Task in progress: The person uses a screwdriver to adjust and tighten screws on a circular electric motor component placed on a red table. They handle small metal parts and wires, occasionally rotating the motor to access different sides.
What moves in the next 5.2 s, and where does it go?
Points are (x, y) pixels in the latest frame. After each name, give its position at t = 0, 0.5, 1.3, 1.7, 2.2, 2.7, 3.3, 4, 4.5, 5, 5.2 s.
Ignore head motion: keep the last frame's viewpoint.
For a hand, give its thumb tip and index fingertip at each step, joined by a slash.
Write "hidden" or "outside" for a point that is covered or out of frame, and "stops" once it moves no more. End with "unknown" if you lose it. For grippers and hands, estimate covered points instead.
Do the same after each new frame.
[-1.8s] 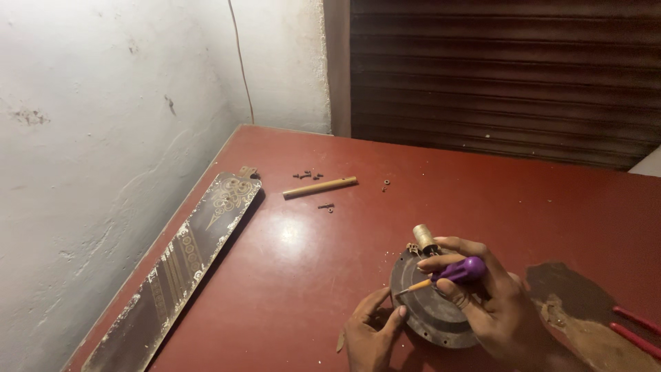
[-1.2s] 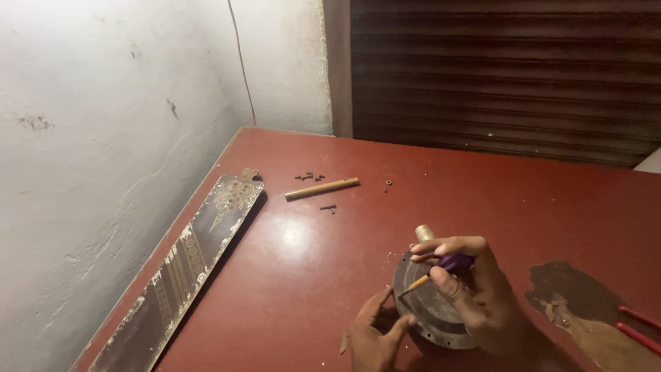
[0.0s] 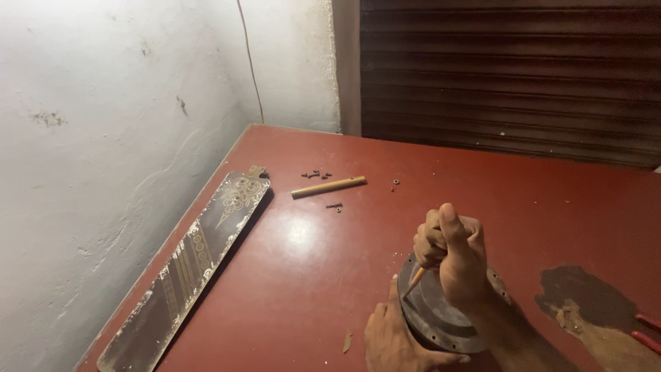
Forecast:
purple-handled screwdriver: (427, 266) (430, 267) (438, 266) (438, 264) (430, 262) (431, 260) (431, 261) (426, 263) (422, 264) (412, 267) (414, 265)
left hand: (468, 363)/(391, 278) (469, 362)/(393, 279) (451, 318)/(403, 291) (460, 313)/(402, 287) (452, 315)/(408, 287) (450, 312)/(410, 287) (450, 314)/(406, 286) (452, 314)/(408, 287) (451, 315)/(410, 286) (449, 313)/(408, 285) (448, 318)/(403, 290)
right hand: (450, 208)/(452, 246) (445, 216)/(460, 250) (462, 214)/(473, 248) (462, 207)/(473, 247) (451, 207)/(462, 243) (449, 208)/(462, 244) (449, 209)/(464, 244) (435, 215)/(458, 245) (432, 222)/(456, 249) (410, 243)/(444, 259) (415, 231)/(446, 250)

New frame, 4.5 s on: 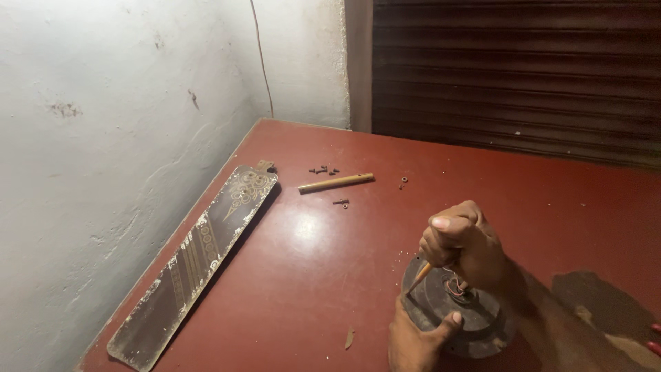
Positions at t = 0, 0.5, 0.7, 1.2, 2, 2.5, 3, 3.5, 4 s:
right hand: (442, 221)/(466, 249) (419, 242)/(453, 259) (424, 230)/(456, 250) (456, 200)/(458, 231) (460, 207)/(449, 240) (435, 202)/(449, 239) (428, 208)/(448, 240) (421, 210)/(447, 238) (423, 213)/(447, 234)

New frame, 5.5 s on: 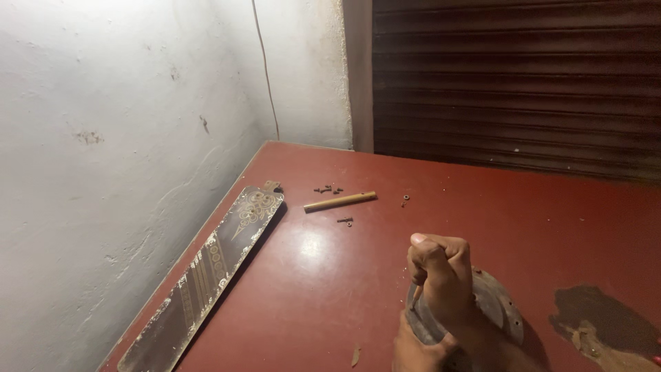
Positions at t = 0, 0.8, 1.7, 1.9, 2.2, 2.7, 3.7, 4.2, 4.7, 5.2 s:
purple-handled screwdriver: (419, 287) (422, 272) (421, 272) (422, 272) (422, 269) (422, 272) (420, 272) (419, 273) (426, 266) (428, 270)
right hand: (421, 238)/(434, 276) (427, 222)/(422, 245) (429, 217)/(439, 255) (431, 226)/(432, 251) (435, 229)/(417, 252) (437, 226)/(425, 260) (437, 234)/(411, 260) (426, 219)/(422, 255) (446, 212)/(433, 242) (452, 217)/(434, 249)

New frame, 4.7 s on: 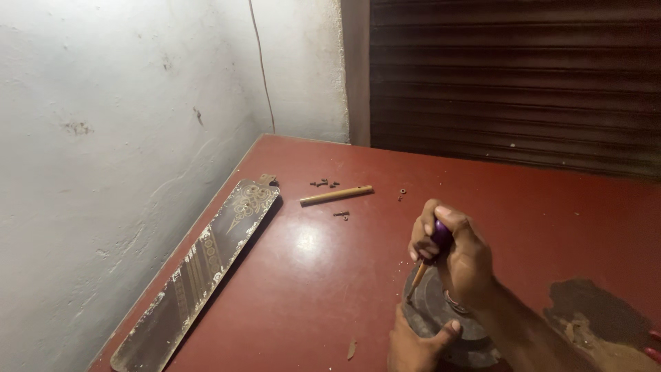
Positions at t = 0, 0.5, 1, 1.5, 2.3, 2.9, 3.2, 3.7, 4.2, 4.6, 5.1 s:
right hand: (446, 207)/(433, 237) (452, 212)/(433, 245) (433, 211)/(441, 240) (458, 218)/(434, 236) (439, 228)/(434, 246) (450, 218)/(434, 252) (432, 220)/(425, 246) (437, 219)/(426, 235) (448, 226)/(421, 249) (433, 226)/(428, 249) (456, 216)/(427, 235)

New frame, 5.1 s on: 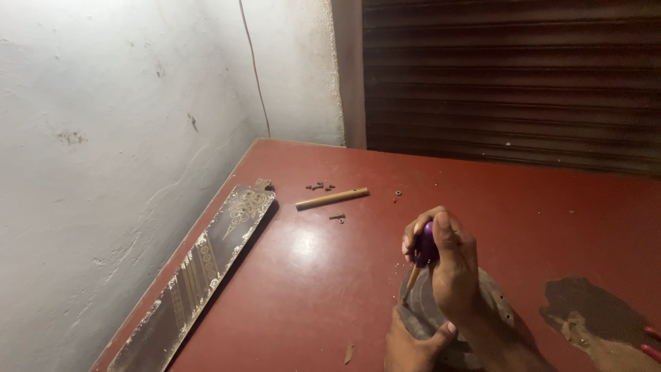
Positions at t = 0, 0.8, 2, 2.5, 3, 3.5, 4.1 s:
purple-handled screwdriver: (418, 265) (420, 270) (408, 280) (411, 265) (410, 276) (407, 281) (415, 265)
right hand: (446, 216)/(418, 235) (435, 226)/(427, 241) (406, 239)/(410, 254) (430, 222)/(402, 246) (420, 230)/(415, 263) (405, 237)/(405, 247) (435, 222)/(413, 238)

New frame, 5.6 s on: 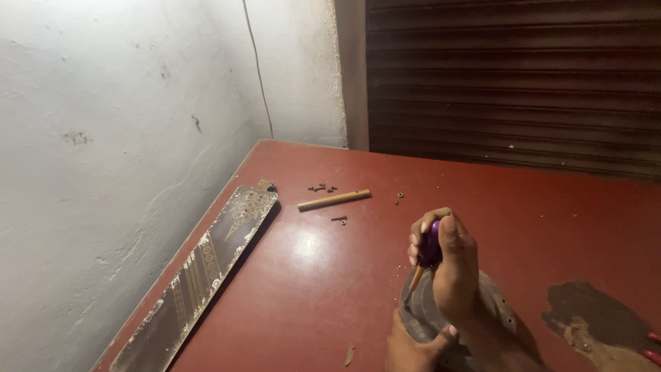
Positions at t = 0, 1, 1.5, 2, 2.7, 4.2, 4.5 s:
purple-handled screwdriver: (422, 266) (418, 273) (412, 281) (414, 274) (425, 268) (415, 267) (415, 273)
right hand: (451, 219)/(423, 233) (436, 229)/(419, 250) (418, 237)/(408, 259) (428, 228)/(411, 262) (438, 221)/(435, 245) (439, 212)/(415, 241) (437, 216)/(413, 252)

